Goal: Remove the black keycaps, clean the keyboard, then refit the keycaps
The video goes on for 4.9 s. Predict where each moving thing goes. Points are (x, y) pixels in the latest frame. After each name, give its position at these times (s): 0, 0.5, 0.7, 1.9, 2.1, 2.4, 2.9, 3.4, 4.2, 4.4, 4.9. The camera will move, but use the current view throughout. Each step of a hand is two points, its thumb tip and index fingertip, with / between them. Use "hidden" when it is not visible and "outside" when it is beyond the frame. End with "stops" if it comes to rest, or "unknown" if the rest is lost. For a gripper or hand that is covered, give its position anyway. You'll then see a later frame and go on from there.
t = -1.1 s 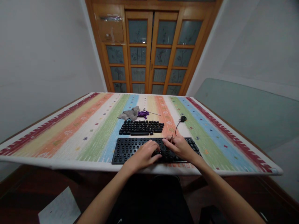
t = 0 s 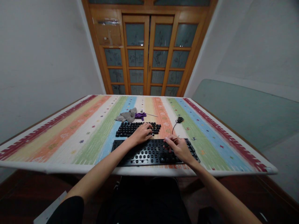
metal keycap puller: (172, 140) (175, 142) (176, 143) (175, 151) (174, 153) (168, 154) (165, 143) (167, 146) (169, 138) (170, 138) (180, 141)
black keycap: hidden hidden hidden hidden hidden hidden hidden hidden (166, 151) (164, 149) (157, 135)
left hand: (152, 136)/(151, 136) (152, 137)/(150, 136) (152, 136)/(151, 136) (157, 153)/(157, 150) (158, 159)/(159, 156) (157, 159)/(159, 156) (158, 160)/(159, 156) (158, 160)/(159, 155) (161, 159)/(161, 154) (162, 156)/(162, 154) (156, 137)/(157, 136)
right hand: (165, 139)/(165, 145) (167, 141)/(169, 149) (168, 142)/(171, 151) (168, 149)/(169, 158) (167, 150)/(168, 160) (161, 152)/(164, 161) (159, 142)/(164, 152) (160, 145)/(167, 155) (161, 137)/(164, 146) (163, 136)/(165, 146) (173, 140)/(175, 149)

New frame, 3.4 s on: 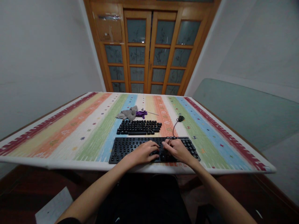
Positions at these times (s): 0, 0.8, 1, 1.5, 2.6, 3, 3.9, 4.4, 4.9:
metal keycap puller: (168, 144) (170, 136) (171, 136) (181, 139) (181, 148) (182, 150) (173, 146) (171, 139) (178, 137)
black keycap: hidden (167, 149) (165, 147) (159, 133) stops
left hand: (158, 157)/(160, 153) (162, 157)/(162, 152) (163, 154)/(163, 152) (157, 135)/(158, 135) (157, 134)/(155, 135) (159, 137)/(159, 138) (162, 148)/(163, 145) (161, 148)/(163, 145) (169, 152)/(170, 148)
right hand: (162, 143)/(168, 153) (163, 135)/(165, 144) (164, 134)/(166, 144) (175, 138)/(176, 148) (175, 144)/(174, 153) (177, 146)/(175, 155) (166, 145)/(171, 155) (167, 137)/(168, 147) (172, 135)/(172, 144)

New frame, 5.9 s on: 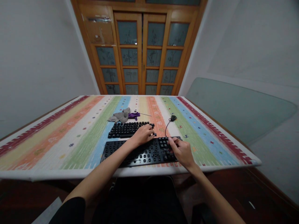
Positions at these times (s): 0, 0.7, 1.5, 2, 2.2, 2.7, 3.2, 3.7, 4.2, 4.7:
metal keycap puller: (175, 142) (181, 141) (168, 135) (162, 135) (162, 136) (160, 138) (160, 140) (160, 140) (163, 127) (158, 121)
black keycap: hidden hidden hidden hidden hidden hidden hidden hidden (160, 128) (156, 122)
left hand: (154, 136)/(153, 135) (152, 136)/(150, 135) (159, 140)/(160, 139) (160, 139)/(158, 139) (159, 140)/(157, 139) (159, 140)/(158, 138) (157, 140)/(157, 139) (158, 140)/(158, 139) (158, 137)/(158, 136) (159, 140)/(158, 140)
right hand: (169, 138)/(169, 146) (175, 137)/(175, 147) (164, 135)/(165, 139) (160, 138)/(163, 140) (161, 139)/(162, 141) (162, 141)/(161, 139) (162, 141)/(161, 139) (162, 141)/(160, 139) (162, 129)/(161, 130) (157, 123)/(159, 124)

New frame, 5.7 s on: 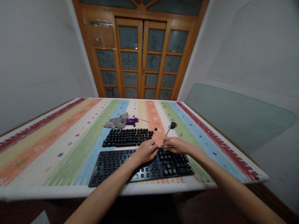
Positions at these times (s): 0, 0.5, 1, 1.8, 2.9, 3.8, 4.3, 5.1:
metal keycap puller: (166, 146) (164, 151) (165, 147) (165, 150) (163, 150) (162, 129) (161, 129) (176, 139)
left hand: (157, 150)/(157, 152) (157, 150)/(156, 151) (157, 150)/(158, 150) (159, 151)/(160, 150) (161, 153)/(160, 149) (163, 153)/(160, 150) stops
right hand: (164, 150)/(163, 151) (165, 152)/(163, 148) (165, 149)/(162, 150) (166, 151)/(163, 149) (164, 151)/(162, 147) (162, 131)/(162, 132) (160, 130)/(160, 131) (169, 137)/(174, 144)

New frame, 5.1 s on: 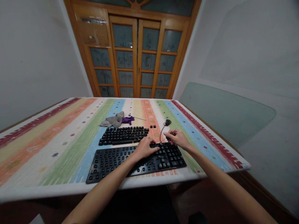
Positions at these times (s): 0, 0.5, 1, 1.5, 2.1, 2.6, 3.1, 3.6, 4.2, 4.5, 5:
metal keycap puller: (170, 135) (166, 136) (162, 129) (163, 129) (173, 127) (176, 131) (172, 135) (163, 139) (157, 132) (161, 130) (166, 132)
black keycap: hidden (161, 145) (161, 142) (159, 141) (157, 123) (157, 125) stops
left hand: (158, 148)/(156, 145) (158, 149)/(156, 146) (158, 149)/(156, 145) (162, 143)/(159, 141) (157, 126)/(157, 125) (158, 127)/(157, 127) (155, 126)/(156, 125) (148, 148)/(149, 148) (147, 150)/(149, 149) (157, 149)/(156, 144) (157, 144)/(158, 144)
right hand: (163, 133)/(168, 140) (159, 135)/(163, 142) (156, 126)/(161, 136) (157, 125)/(161, 135) (167, 123)/(168, 131) (169, 128)/(170, 137) (163, 134)/(165, 142) (154, 138)/(157, 146) (150, 130)/(155, 140) (153, 129)/(158, 139) (158, 129)/(161, 139)

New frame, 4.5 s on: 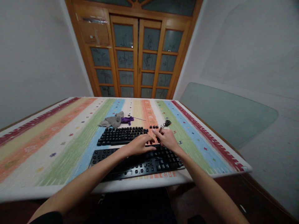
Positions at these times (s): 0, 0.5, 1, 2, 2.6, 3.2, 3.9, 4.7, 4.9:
metal keycap puller: (160, 131) (165, 133) (167, 135) (165, 141) (168, 143) (159, 135) (165, 133) (172, 137) (173, 139)
black keycap: (157, 144) (157, 143) (154, 130) (152, 130) (152, 130) (151, 130) (151, 130) hidden hidden
black keycap: hidden hidden hidden hidden hidden hidden (160, 146) (156, 129) (155, 129)
left hand: (156, 150)/(155, 146) (156, 145)/(157, 145) (153, 132)/(153, 131) (151, 130)/(151, 131) (151, 131)/(152, 132) (150, 144)/(151, 145) (159, 150)/(157, 149) (154, 130)/(153, 130) (155, 131)/(154, 131)
right hand: (152, 130)/(157, 140) (157, 130)/(161, 140) (160, 132)/(163, 142) (158, 139)/(160, 148) (160, 140)/(161, 148) (151, 135)/(156, 143) (157, 131)/(161, 142) (163, 136)/(167, 146) (164, 138)/(167, 147)

